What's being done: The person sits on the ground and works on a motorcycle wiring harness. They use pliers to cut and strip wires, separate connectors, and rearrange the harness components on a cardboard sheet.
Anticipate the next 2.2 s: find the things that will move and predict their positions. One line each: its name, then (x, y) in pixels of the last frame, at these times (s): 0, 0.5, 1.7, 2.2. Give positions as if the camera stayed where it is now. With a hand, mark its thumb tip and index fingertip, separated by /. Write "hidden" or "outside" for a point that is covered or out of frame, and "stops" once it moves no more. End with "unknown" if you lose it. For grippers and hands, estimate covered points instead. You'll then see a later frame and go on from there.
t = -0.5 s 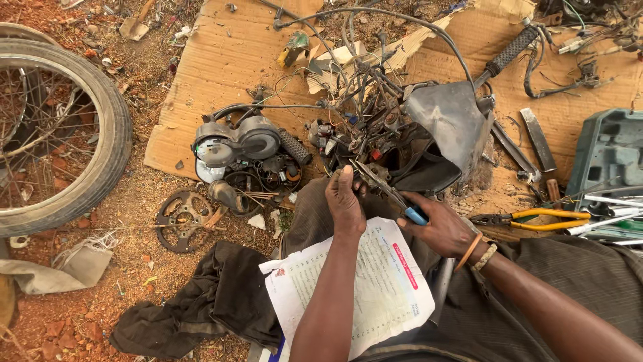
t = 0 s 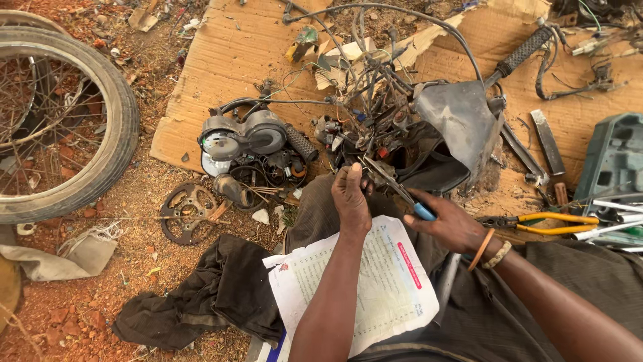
blue-handled pliers: (400, 191) (393, 191) (487, 232) (487, 232)
motorcycle wiring harness: (370, 131) (365, 128) (367, 115) (332, 107)
left hand: (355, 167)/(357, 182) (348, 160)/(355, 168) (346, 124)/(353, 130) (322, 117)/(307, 107)
right hand: (404, 220)/(413, 190) (390, 218)/(393, 192) (511, 256)/(502, 246) outside

